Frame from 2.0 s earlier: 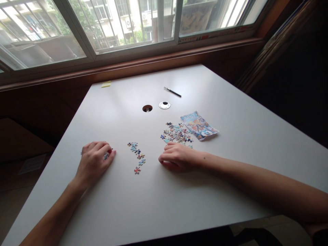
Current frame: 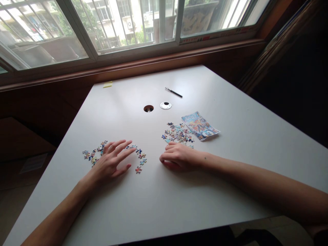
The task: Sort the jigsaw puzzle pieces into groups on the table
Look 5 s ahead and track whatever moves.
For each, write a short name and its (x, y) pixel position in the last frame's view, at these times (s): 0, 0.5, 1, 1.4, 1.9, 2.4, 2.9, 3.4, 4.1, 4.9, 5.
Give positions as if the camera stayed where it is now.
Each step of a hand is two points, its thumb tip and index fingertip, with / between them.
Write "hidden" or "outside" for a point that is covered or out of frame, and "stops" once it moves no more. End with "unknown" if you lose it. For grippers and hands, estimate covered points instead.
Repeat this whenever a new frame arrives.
dark multicolored puzzle piece: (130, 145) (130, 145) (130, 145) (130, 145) (130, 145) (130, 145) (125, 150) (125, 150) (118, 147) hidden hidden
pale turquoise puzzle piece: (133, 146) (135, 145) (130, 141) (105, 136) hidden hidden hidden hidden hidden hidden hidden
left hand: (128, 162)/(136, 150) (128, 164)/(136, 151) (125, 158)/(130, 143) (110, 148)/(108, 139) (114, 150)/(117, 141) (115, 150)/(117, 144) (121, 152)/(122, 152) (121, 152)/(122, 151) (115, 150)/(117, 148) (125, 157)/(133, 153) (124, 156)/(131, 154)

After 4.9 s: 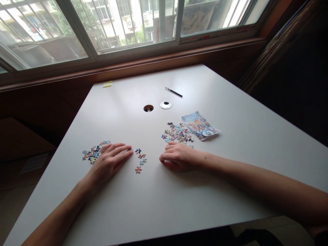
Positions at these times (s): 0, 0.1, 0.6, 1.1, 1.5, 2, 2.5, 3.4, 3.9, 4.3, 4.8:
light blue puzzle piece: (131, 150) (128, 151) (124, 152) (113, 145) (113, 149) hidden hidden hidden hidden hidden hidden
navy and white puzzle piece: (138, 151) (138, 151) (138, 151) (138, 151) (138, 151) (139, 150) (124, 152) (124, 152) (121, 149) (115, 143) (113, 142)
left hand: (125, 157)/(133, 153) (123, 156)/(131, 154) (123, 155)/(125, 146) (113, 148)/(112, 143) (113, 149)/(114, 150) (126, 160)/(137, 152) (123, 154)/(125, 150) (123, 154)/(125, 151) (121, 152)/(117, 148) (114, 145)/(115, 144) (111, 145)/(115, 143)

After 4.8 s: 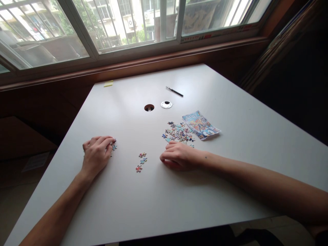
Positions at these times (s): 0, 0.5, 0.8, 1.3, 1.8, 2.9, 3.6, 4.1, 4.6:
orange and brown puzzle piece: (142, 155) (135, 154) (131, 155) (129, 156) (129, 155) (118, 150) hidden hidden hidden
teal patterned puzzle piece: (143, 161) (135, 159) (135, 159) (135, 159) (135, 159) (135, 159) (132, 161) (131, 157) (127, 152)
left hand: (111, 144)/(116, 141) (127, 160)/(136, 158) (126, 158)/(134, 153) (126, 158)/(130, 155) (125, 157)/(132, 154) (116, 152)/(117, 153) (127, 158)/(131, 158) (126, 157)/(129, 158) (124, 156)/(125, 153)

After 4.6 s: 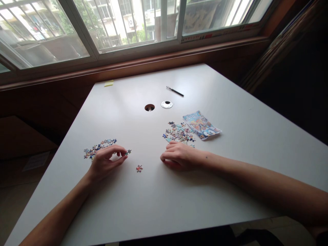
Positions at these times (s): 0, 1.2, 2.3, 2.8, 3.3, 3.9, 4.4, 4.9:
teal patterned puzzle piece: (128, 152) (114, 148) hidden hidden hidden hidden hidden hidden
coral red puzzle piece: (139, 168) (139, 169) (112, 151) (110, 152) stops
reddish brown puzzle piece: hidden hidden hidden hidden (172, 151) (168, 148) (146, 154) (146, 154)
left hand: (125, 156)/(125, 153) (134, 170)/(141, 168) (111, 152)/(112, 151) (104, 146)/(104, 146) (151, 167)/(157, 166) (164, 159)/(170, 154) (136, 151)/(140, 147) (170, 177)/(182, 165)
right hand: (167, 162)/(167, 164) (167, 162)/(167, 163) (168, 163)/(171, 164) (172, 155)/(173, 158) (188, 121)/(195, 129) (193, 120)/(200, 130) (190, 121)/(199, 131) (186, 120)/(190, 132)

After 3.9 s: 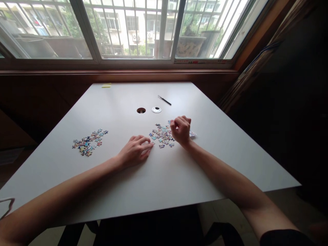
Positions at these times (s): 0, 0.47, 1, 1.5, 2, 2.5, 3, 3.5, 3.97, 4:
reddish brown puzzle piece: (152, 143) (132, 147) stops
dark blue patterned puzzle piece: (161, 146) (161, 146) (161, 145) (143, 145) (138, 145) (136, 143) (136, 142) hidden hidden hidden
left hand: (147, 150)/(153, 147) (125, 142)/(128, 139) (150, 165)/(161, 155) (140, 150)/(143, 149) (135, 144)/(136, 143) (134, 142)/(135, 143) (134, 142)/(137, 141) (151, 142)/(156, 140) (149, 142)/(152, 143) (149, 141)/(152, 143)
right hand: (173, 121)/(177, 129) (170, 121)/(176, 130) (167, 120)/(170, 131) (161, 129)/(163, 135) (156, 136)/(155, 135) (156, 137)/(154, 136) (156, 136)/(154, 135) (159, 129)/(160, 132) (151, 199)/(158, 194) (150, 199)/(157, 193)

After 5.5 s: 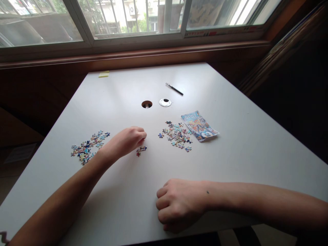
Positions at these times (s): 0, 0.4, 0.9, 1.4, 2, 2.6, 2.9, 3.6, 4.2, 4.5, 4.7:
blue and purple puzzle piece: (161, 135) (161, 135) (161, 135) (158, 137) (156, 138) (152, 145) (148, 143) hidden hidden hidden hidden
pale multicolored puzzle piece: hidden hidden (169, 139) (166, 142) (166, 142) (166, 142) (166, 142) (168, 141) (164, 143) (164, 139) (163, 146)
left hand: (143, 139)/(140, 146) (147, 138)/(145, 142) (163, 152)/(170, 143) (157, 144)/(161, 144) (157, 141)/(156, 139) (154, 146)/(153, 145) (146, 143)/(146, 146) (164, 154)/(173, 148) (161, 147)/(165, 147) (162, 147)/(164, 145) (163, 147)/(162, 148)

